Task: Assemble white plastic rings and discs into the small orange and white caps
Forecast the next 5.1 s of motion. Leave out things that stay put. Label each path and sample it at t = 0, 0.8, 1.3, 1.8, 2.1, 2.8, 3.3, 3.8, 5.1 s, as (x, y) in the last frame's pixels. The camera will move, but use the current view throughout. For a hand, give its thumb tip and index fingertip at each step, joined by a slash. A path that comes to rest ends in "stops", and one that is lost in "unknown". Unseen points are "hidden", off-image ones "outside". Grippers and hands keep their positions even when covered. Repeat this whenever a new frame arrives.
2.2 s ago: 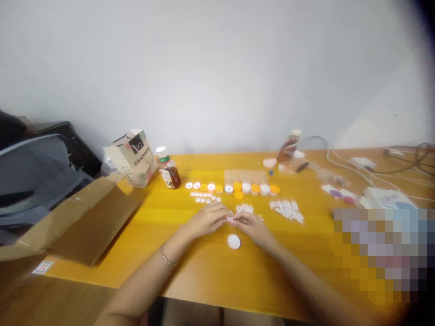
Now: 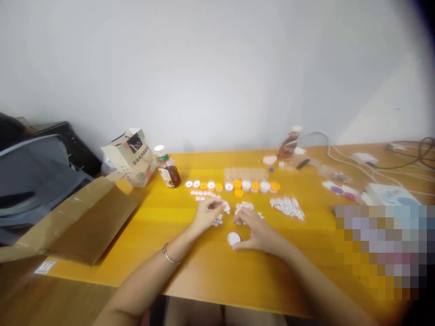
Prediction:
white round cap: (234, 239) (230, 221) (231, 222) (231, 222) (231, 221) (234, 212) (236, 210) (237, 210) (234, 214)
small white plastic insert: (226, 207) (230, 217) (231, 218) (231, 219) (232, 219) (234, 207) (236, 206) (236, 205) (233, 209)
clear plastic cover: hidden hidden hidden hidden hidden hidden (224, 174) (230, 193) (232, 206)
left hand: (225, 205)/(225, 204) (230, 216)/(233, 215) (231, 218)/(234, 218) (231, 219)/(231, 221) (230, 220)/(230, 221) (228, 193)/(227, 189) (231, 177)/(227, 176) (231, 198)/(231, 193) (231, 207)/(234, 200)
right hand: (234, 245)/(235, 227) (229, 227)/(230, 219) (229, 227)/(230, 219) (229, 226)/(230, 219) (229, 227)/(229, 219) (232, 215)/(232, 208) (234, 214)/(235, 205) (236, 214)/(235, 201) (236, 217)/(235, 213)

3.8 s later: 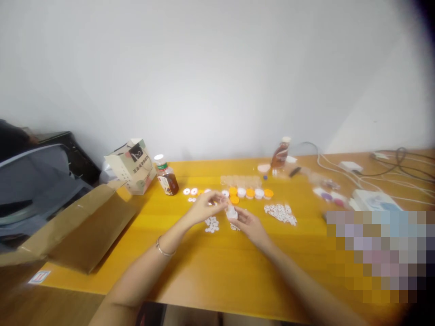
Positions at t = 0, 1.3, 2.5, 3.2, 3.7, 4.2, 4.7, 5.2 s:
clear plastic cover: (225, 199) (228, 211) stops
right hand: (231, 219)/(230, 207) (231, 222)/(230, 219) stops

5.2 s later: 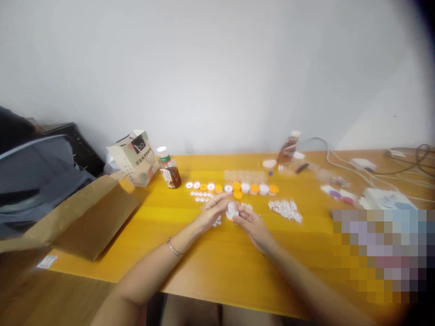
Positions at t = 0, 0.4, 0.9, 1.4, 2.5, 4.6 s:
left hand: (228, 204)/(232, 195) (230, 207)/(229, 196) (229, 206)/(233, 196) (231, 208)/(236, 205) (236, 213)/(240, 207) (229, 282)/(240, 242)
right hand: (233, 216)/(232, 211) (233, 217)/(232, 212) (233, 215)/(232, 210) (235, 214)/(233, 210) (243, 207)/(234, 219) unknown

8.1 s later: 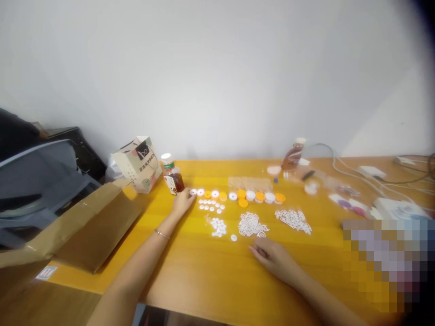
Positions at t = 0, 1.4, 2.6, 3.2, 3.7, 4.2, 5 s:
white round cap with hole: (193, 192) (236, 239) stops
left hand: (196, 194)/(193, 192) (233, 239)/(234, 240) (228, 235)/(231, 234) (205, 223)/(206, 227) (234, 233)/(235, 235) (234, 237)/(238, 234) (233, 242)/(234, 240)
right hand: (253, 247)/(265, 257) (253, 247)/(264, 258) (240, 246)/(239, 246) (243, 239)/(241, 244) (236, 237)/(235, 238) (238, 236)/(238, 241) (242, 244)/(239, 239)

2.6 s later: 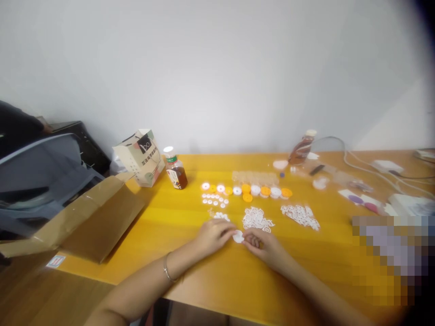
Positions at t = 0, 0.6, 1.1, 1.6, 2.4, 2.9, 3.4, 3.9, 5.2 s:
left hand: (232, 230)/(235, 229) (208, 217)/(210, 221) (239, 227)/(239, 230) (238, 232)/(242, 228) (237, 236)/(238, 234) (237, 237)/(238, 234) (232, 243)/(239, 237) (231, 244)/(240, 236) (235, 232)/(238, 231)
right hand: (244, 240)/(243, 240) (247, 234)/(246, 239) (241, 232)/(239, 232) (242, 230)/(242, 236) (246, 239)/(243, 233) (244, 241)/(240, 235) (245, 240)/(239, 236) (246, 241)/(237, 239) (244, 239)/(241, 230)

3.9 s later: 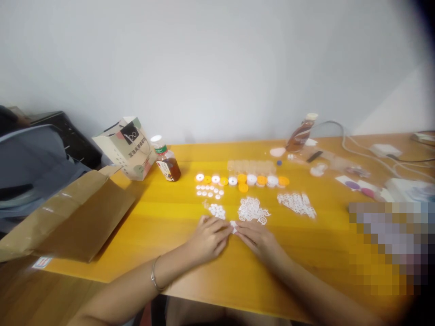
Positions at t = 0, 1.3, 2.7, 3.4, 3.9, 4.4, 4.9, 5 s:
white round cap with hole: (234, 227) (235, 224) (236, 220) (235, 221) (235, 221) (234, 223) (238, 219) (242, 216)
left hand: (227, 236)/(236, 228) (231, 224)/(233, 223) (217, 222)/(221, 223) (227, 228)/(235, 226) (226, 221)/(231, 219) (233, 223)/(229, 219) (228, 216)/(226, 214) (221, 214)/(221, 214)
right hand: (241, 232)/(233, 231) (240, 231)/(237, 222) (238, 225)/(235, 211) (237, 228)/(233, 215) (238, 227)/(235, 213) (237, 230)/(233, 217) (239, 223)/(237, 213) (242, 220)/(241, 210)

